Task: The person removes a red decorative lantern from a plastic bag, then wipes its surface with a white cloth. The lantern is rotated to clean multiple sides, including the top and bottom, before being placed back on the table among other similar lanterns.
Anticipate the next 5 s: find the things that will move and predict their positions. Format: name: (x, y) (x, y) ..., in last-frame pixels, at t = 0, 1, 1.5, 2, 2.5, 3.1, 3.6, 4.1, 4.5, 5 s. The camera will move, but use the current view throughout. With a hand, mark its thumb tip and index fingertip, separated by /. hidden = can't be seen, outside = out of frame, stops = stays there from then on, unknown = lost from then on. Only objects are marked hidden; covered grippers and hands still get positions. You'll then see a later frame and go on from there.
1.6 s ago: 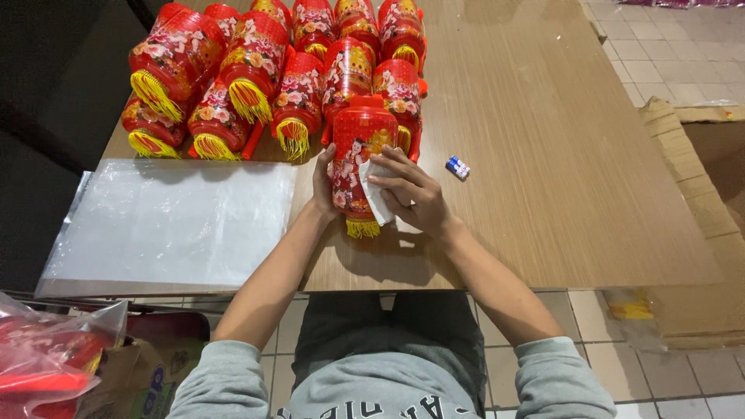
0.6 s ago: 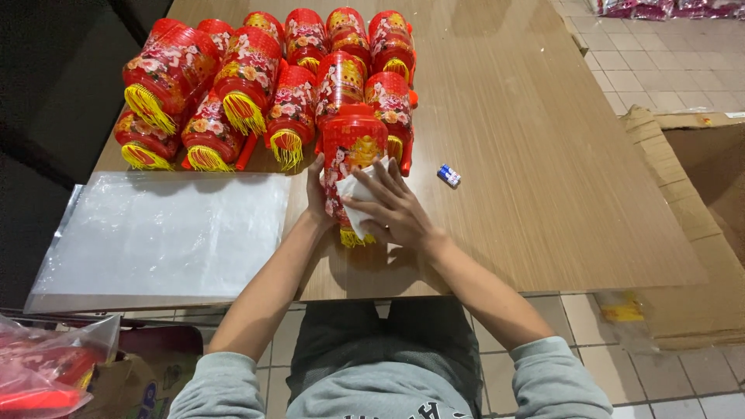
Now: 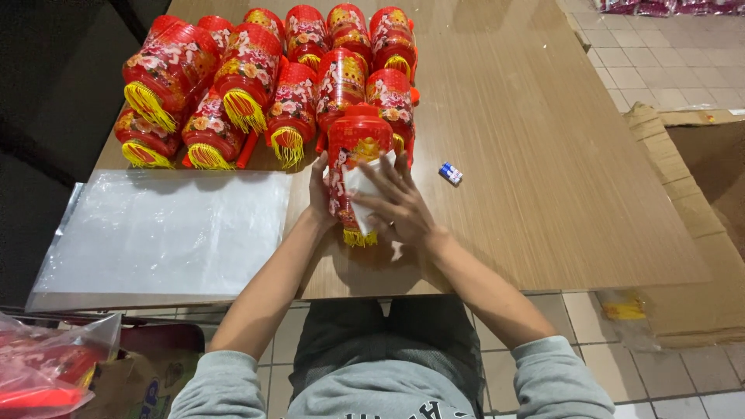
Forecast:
red lantern with yellow tassel: (355, 169) (354, 158) (357, 164) (367, 179) (368, 183) (359, 168) (357, 157) (352, 160) (342, 157) (339, 150)
white cloth: (364, 191) (365, 173) (383, 158) (390, 160) (393, 157) (375, 176) (361, 181) (381, 170) (381, 181) (381, 192)
left hand: (323, 149)/(363, 142) (320, 143)/(358, 138) (317, 148)/(369, 139) (340, 154)/(377, 153) (345, 160)/(378, 162) (327, 154)/(376, 152) (322, 146)/(353, 147) (315, 144)/(355, 137) (302, 144)/(340, 135) (304, 137)/(339, 131)
right hand: (367, 218)/(343, 197) (363, 214)/(343, 191) (380, 192)/(362, 166) (388, 196)/(375, 156) (388, 196)/(370, 172) (372, 215)/(354, 193) (361, 219)/(342, 209) (380, 192)/(385, 144) (370, 185)/(351, 178) (366, 171)/(350, 197)

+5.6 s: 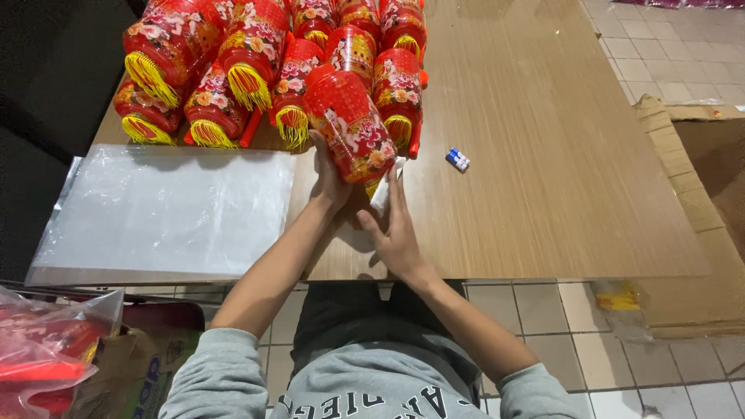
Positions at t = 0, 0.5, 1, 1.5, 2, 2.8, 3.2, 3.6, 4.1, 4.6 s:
red lantern with yellow tassel: (350, 128) (365, 132) (362, 133) (362, 132) (377, 139) (378, 157) (380, 160) (382, 163) stops
white cloth: (383, 192) (398, 196) (375, 206) (378, 205) (397, 118) (409, 119) (405, 133) (423, 135) (420, 140) (406, 132)
left hand: (319, 90)/(353, 107) (303, 122)/(329, 117) (318, 119)/(330, 104) (344, 129)/(345, 102) (367, 144)/(372, 109) (353, 147)/(375, 119) (366, 149)/(384, 126) (352, 140)/(377, 149) (346, 147)/(375, 149) (355, 149)/(382, 144)
right hand: (354, 211)/(393, 161) (383, 200)/(397, 183) (371, 206)/(389, 181) (367, 219)/(400, 185) (371, 164)/(391, 103) (387, 147)/(391, 91) (394, 161)/(393, 118) (418, 152)/(411, 113) (413, 162)/(408, 121) (403, 167)/(402, 120)

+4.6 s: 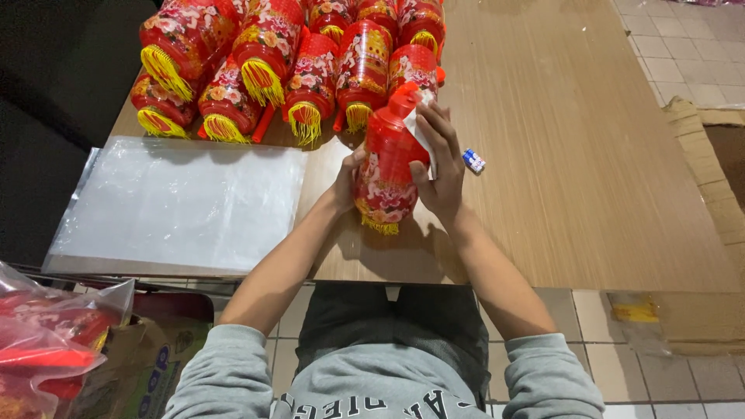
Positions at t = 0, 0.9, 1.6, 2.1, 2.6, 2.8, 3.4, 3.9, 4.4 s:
red lantern with yellow tassel: (390, 163) (403, 174) (403, 184) (401, 194) (404, 177) (392, 170) (366, 140) (387, 156) (375, 143)
white cloth: (420, 128) (456, 135) (446, 132) (451, 154) (473, 134) (420, 146) (371, 167) (414, 138) (388, 141)
left hand: (367, 143)/(395, 139) (376, 172)/(408, 133) (384, 168)/(411, 140) (389, 177)/(418, 150) (382, 154)/(414, 140) (373, 145)/(399, 135) (327, 124)/(369, 116) (361, 133)/(396, 136) (334, 123)/(385, 117)
right hand: (415, 164)/(416, 115) (473, 146)/(443, 127) (464, 152)/(427, 126) (449, 179)/(423, 150) (478, 151)/(463, 120) (407, 183)/(407, 123) (357, 252)/(338, 182) (405, 193)/(413, 109) (388, 173)/(372, 132)

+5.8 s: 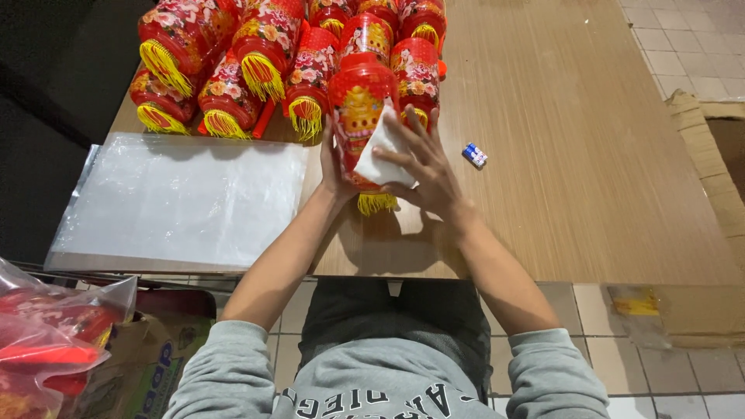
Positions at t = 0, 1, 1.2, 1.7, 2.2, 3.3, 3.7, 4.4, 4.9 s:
red lantern with yellow tassel: (365, 128) (370, 131) (377, 131) (406, 154) (391, 131) (385, 120) (389, 130) (384, 123) (384, 122)
white cloth: (383, 151) (384, 152) (397, 145) (437, 121) (444, 116) (442, 121) (415, 128) stops
left hand: (328, 112)/(377, 105) (343, 139)/(360, 106) (352, 142)/(355, 99) (397, 207)/(376, 124) (401, 154)/(353, 99) (393, 140)/(342, 95) (399, 146)/(358, 102) (396, 146)/(347, 101) (397, 147)/(345, 99)
right hand: (375, 187)/(369, 154) (376, 185)/(368, 153) (400, 183)/(386, 142) (454, 157)/(436, 123) (459, 137)/(444, 119) (463, 157)/(451, 126) (419, 167)/(408, 144) (432, 173)/(413, 138) (427, 170)/(414, 133)

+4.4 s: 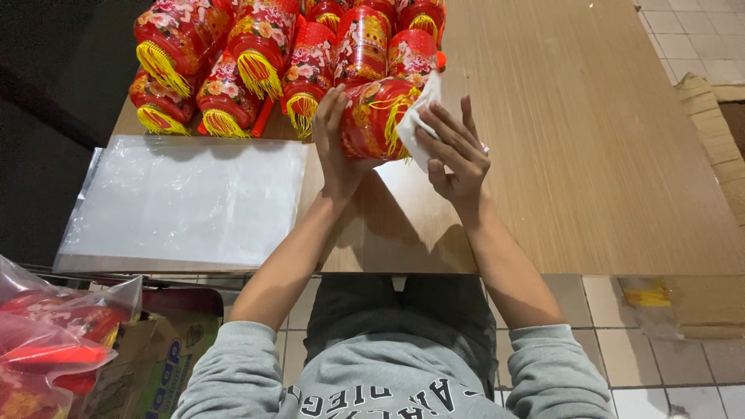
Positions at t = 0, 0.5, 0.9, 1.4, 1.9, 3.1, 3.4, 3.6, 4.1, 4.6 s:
red lantern with yellow tassel: (382, 119) (382, 117) (393, 133) (398, 135) (376, 107) (364, 100) (363, 98) (361, 99) (374, 106) (396, 148)
white cloth: (419, 120) (416, 121) (415, 123) (430, 114) (398, 138) (396, 192) (396, 192) (396, 192) (461, 93) (407, 112)
left hand: (396, 141)/(343, 97) (396, 143)/(342, 95) (406, 151)/(378, 107) (404, 148)/(383, 111) (391, 134)/(332, 93) (381, 126)/(321, 94) (380, 124)/(316, 91) (380, 122)/(315, 90) (390, 131)/(330, 94) (412, 159)/(385, 115)
right hand: (430, 168)/(411, 133) (426, 165)/(412, 128) (424, 172)/(410, 139) (457, 142)/(431, 116) (404, 155)/(398, 138) (398, 148)/(391, 132) (402, 145)/(406, 138) (402, 195)/(398, 173) (492, 104)/(490, 110) (437, 197)/(422, 135)

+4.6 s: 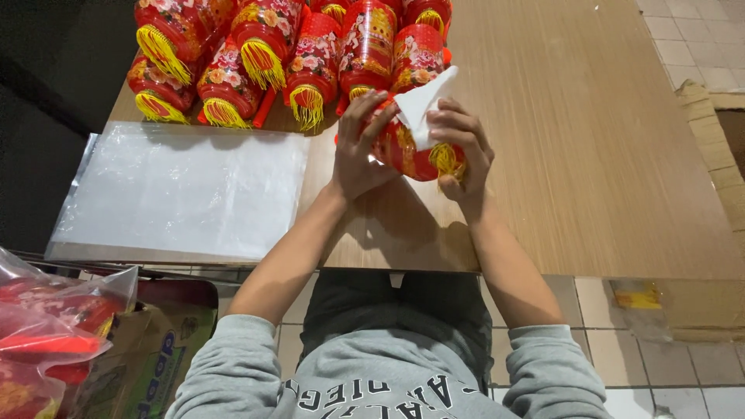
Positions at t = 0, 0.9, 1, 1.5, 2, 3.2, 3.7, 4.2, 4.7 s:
red lantern with yellow tassel: (405, 142) (331, 99) (325, 96) (314, 103) (302, 97) (303, 96) (297, 95) (297, 96) (335, 105)
white cloth: (423, 105) (386, 99) (385, 96) (403, 155) (403, 145) hidden (399, 151) (417, 153) (439, 123)
left hand: (418, 154)/(395, 108) (357, 119)/(325, 99) (348, 121)/(323, 100) (290, 141)/(310, 109) (280, 129)/(294, 101) (295, 124)/(287, 99) (290, 128)/(280, 97) (295, 131)/(279, 98) (350, 138)/(315, 80)
right hand: (446, 192)/(432, 130) (377, 199)/(370, 138) (376, 185)/(373, 128) (386, 169)/(387, 141) (381, 161)/(388, 143) (388, 149)/(385, 125) (382, 158)/(389, 143) (408, 165)/(413, 153) (429, 127)/(431, 113)

